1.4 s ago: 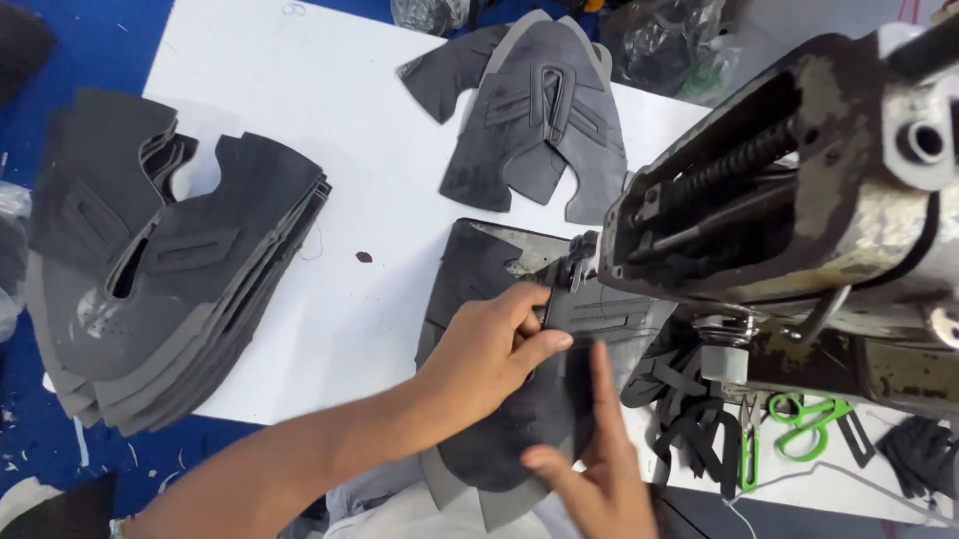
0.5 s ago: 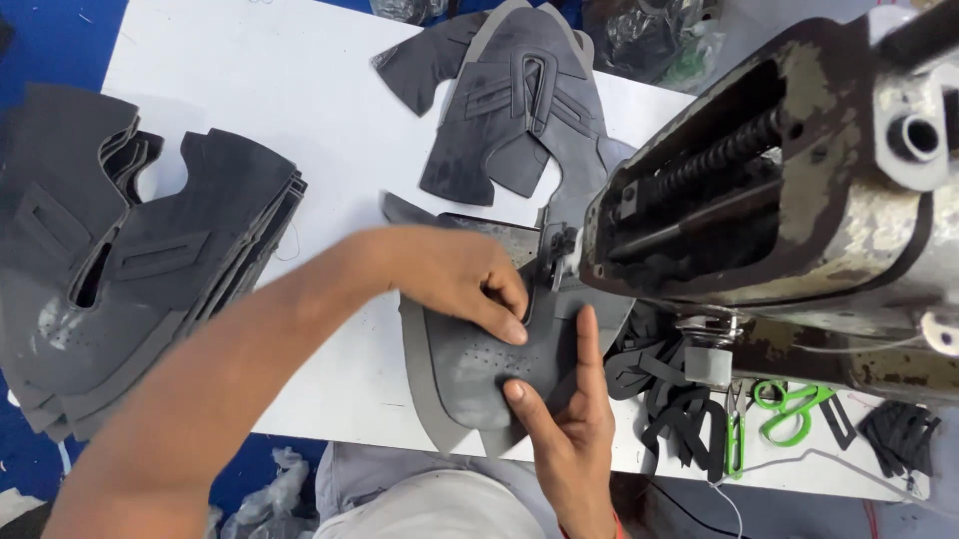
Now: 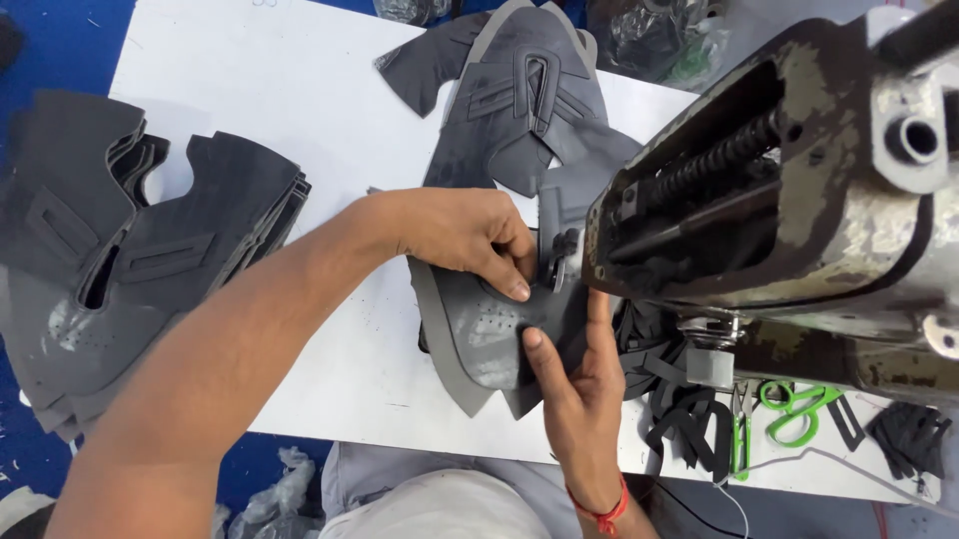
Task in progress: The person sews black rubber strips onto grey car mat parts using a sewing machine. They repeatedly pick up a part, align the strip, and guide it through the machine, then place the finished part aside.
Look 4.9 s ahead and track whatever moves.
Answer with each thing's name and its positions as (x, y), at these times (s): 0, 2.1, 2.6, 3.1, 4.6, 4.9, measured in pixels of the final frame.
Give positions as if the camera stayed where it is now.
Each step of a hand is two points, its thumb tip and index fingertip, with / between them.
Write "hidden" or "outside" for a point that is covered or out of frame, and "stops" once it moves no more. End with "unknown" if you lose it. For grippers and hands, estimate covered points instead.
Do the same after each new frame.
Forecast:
dark grey slotted panel: (512, 284) (518, 289) (516, 281) (507, 292) (486, 292) (483, 288)
left hand: (519, 300)/(524, 296) (545, 316)/(513, 313) (541, 312)/(508, 310) (536, 320)/(506, 303) (520, 328)/(504, 315) (518, 316)/(504, 308)

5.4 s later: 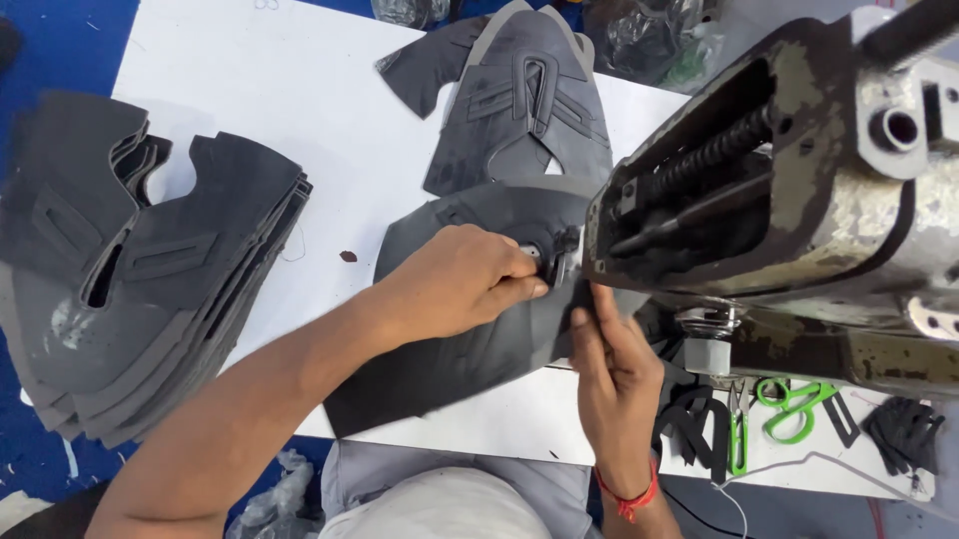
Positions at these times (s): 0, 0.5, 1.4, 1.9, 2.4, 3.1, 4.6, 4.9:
dark grey slotted panel: (487, 299) (530, 300) (518, 263) (546, 223) (557, 203) (533, 240) stops
dark grey slotted panel: (127, 252) (127, 252) (127, 252) (127, 252) (127, 252) (127, 252) (284, 294) (514, 461)
left hand: (544, 291)/(514, 289) (552, 310)/(546, 286) (542, 298)/(556, 264) (555, 261)/(577, 222) (545, 233)/(537, 197) (594, 395)/(609, 386) (123, 476)/(33, 339) (361, 503)/(362, 440)
right hand: (578, 320)/(597, 275) (570, 402)/(602, 340) (599, 323)/(614, 282) (639, 287)/(622, 259) (744, 259)/(722, 246) (641, 420)/(647, 422) outside/(416, 510) (552, 530)/(544, 497)

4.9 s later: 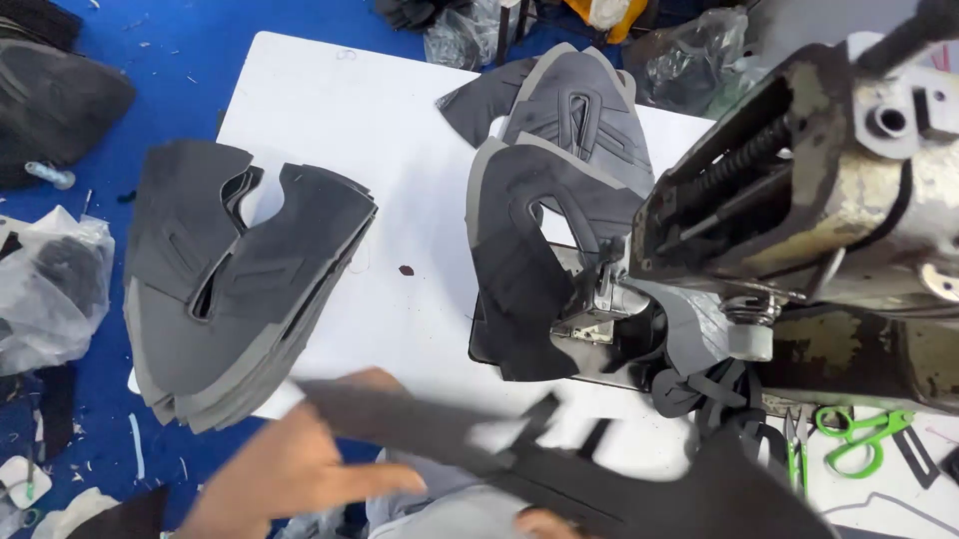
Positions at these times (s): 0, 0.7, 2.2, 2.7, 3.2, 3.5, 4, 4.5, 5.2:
dark grey slotted panel: (557, 247) (557, 247) (557, 247) (557, 247) (557, 247) (557, 247) (557, 247) (557, 247) (582, 213)
dark grey slotted panel: (554, 464) (587, 341) (584, 325) (587, 327) (586, 326) (587, 327) (584, 315) (579, 309) (589, 308)
black U-shaped rubber strip: hidden hidden (594, 392) (594, 392) (592, 385) (585, 378) (582, 366) (589, 359) (599, 354)
left hand: (415, 490)/(414, 436) (546, 328)/(551, 314) (562, 407)/(565, 377) (564, 402)/(567, 377) (567, 391)/(567, 368) (565, 395)/(567, 375) (567, 391)/(570, 376) (577, 373)/(580, 363) (582, 371)/(588, 357)
right hand: outside/(583, 524) (681, 365)/(679, 351) (659, 418)/(674, 407) (619, 416)/(642, 402) (615, 412)/(628, 386) (583, 367)/(590, 349) (586, 364)/(586, 333) (591, 338)/(591, 312) (611, 197)/(597, 183)

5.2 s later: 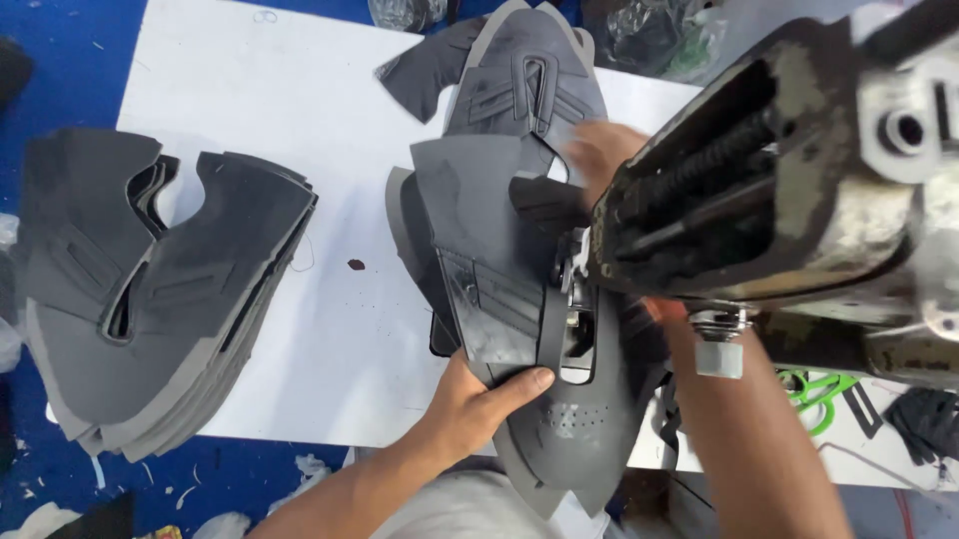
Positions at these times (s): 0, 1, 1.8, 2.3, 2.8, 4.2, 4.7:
dark grey slotted panel: (539, 202) (522, 115) stops
dark grey slotted panel: (547, 317) (536, 309) (535, 269) (538, 253) (573, 245) (566, 303) (583, 308)
black U-shaped rubber strip: (563, 356) (553, 351) (557, 286) (556, 274) (581, 251) (565, 280) (578, 274)
left hand: (544, 377)/(551, 358) (539, 371)/(543, 349) (549, 310)/(556, 288) (547, 312)/(519, 258) (560, 259)/(552, 213) (556, 322)/(554, 305) (567, 270)/(564, 221)
right hand: (574, 176)/(558, 159) (593, 348)/(556, 310) (581, 328)/(586, 291) (582, 324)/(591, 295) (582, 312)/(596, 292) (586, 328)/(585, 298) (592, 320)/(595, 287)

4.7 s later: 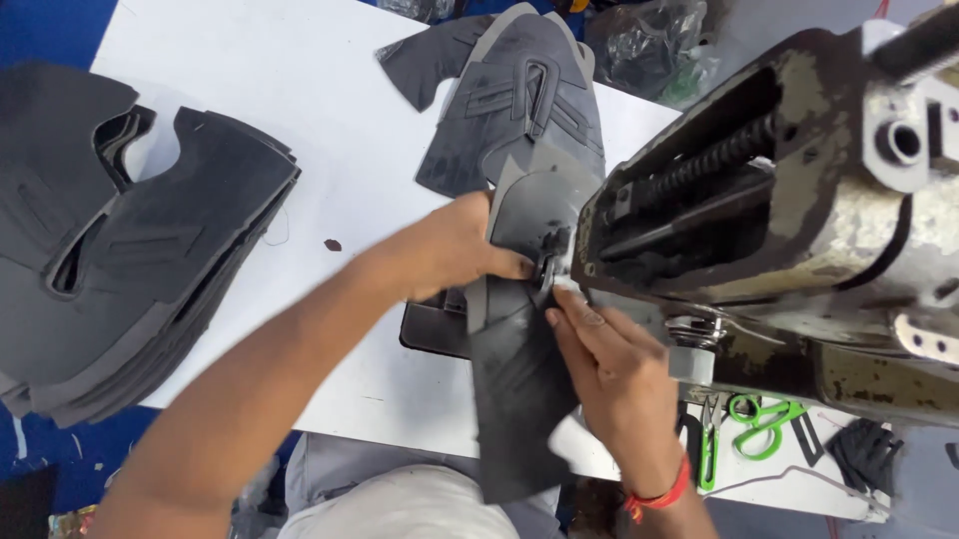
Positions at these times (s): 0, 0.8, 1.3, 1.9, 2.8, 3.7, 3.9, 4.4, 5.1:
dark grey slotted panel: (547, 307) (501, 318) (498, 312) (520, 292) (500, 256) (480, 351) (481, 346) (482, 342) (492, 289)
black U-shaped rubber strip: (545, 273) (520, 311) (519, 303) (531, 264) (495, 211) (490, 349) (488, 342) (496, 327) (524, 258)
left hand: (536, 268)/(537, 221) (509, 326)/(499, 252) (504, 320)/(507, 239) (523, 272)/(512, 208) (464, 258)/(449, 211) (506, 334)/(500, 290) (497, 340)/(496, 296) (501, 343)/(509, 293) (491, 311)/(489, 308)
right hand: (554, 318)/(561, 286) (551, 335)/(541, 308) (522, 345)/(539, 308) (530, 334)/(543, 305) (540, 354)/(555, 309) (480, 420)/(551, 330) (482, 415)/(551, 325) (472, 424)/(551, 347) (502, 355)/(573, 291)

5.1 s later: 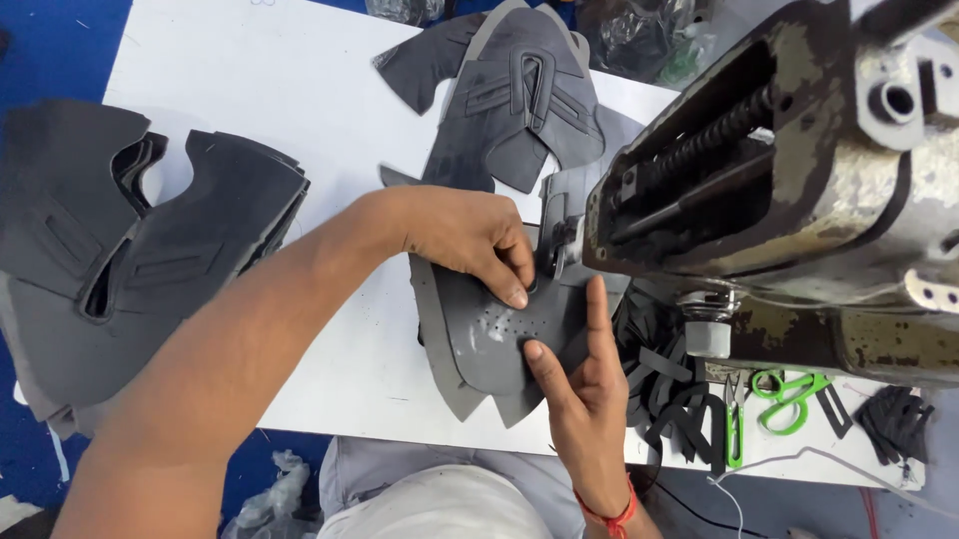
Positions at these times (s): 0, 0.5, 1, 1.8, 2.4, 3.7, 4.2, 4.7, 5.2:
dark grey slotted panel: (517, 284) (507, 269) (487, 268) (481, 298) (518, 304) (521, 233) (526, 219) (533, 238) (533, 238)
black U-shaped rubber strip: (545, 252) (528, 247) (503, 250) (535, 254) (519, 267) (534, 195) (541, 194) (536, 202) (536, 202)
left hand: (518, 307)/(515, 304) (536, 305)/(529, 290) (545, 303)/(528, 287) (556, 293)/(523, 291) (548, 300)/(534, 307) (547, 254)/(567, 215) (549, 232)/(553, 186) (458, 421)/(457, 412) (471, 426)/(464, 417)
right hand: (532, 350)/(596, 281) (581, 302)/(597, 286) (620, 280)/(593, 255) (582, 317)/(607, 275) (564, 393)/(592, 334) (603, 276)/(614, 267) (638, 272)/(620, 231) (520, 443)/(526, 433) (509, 428)/(517, 424)

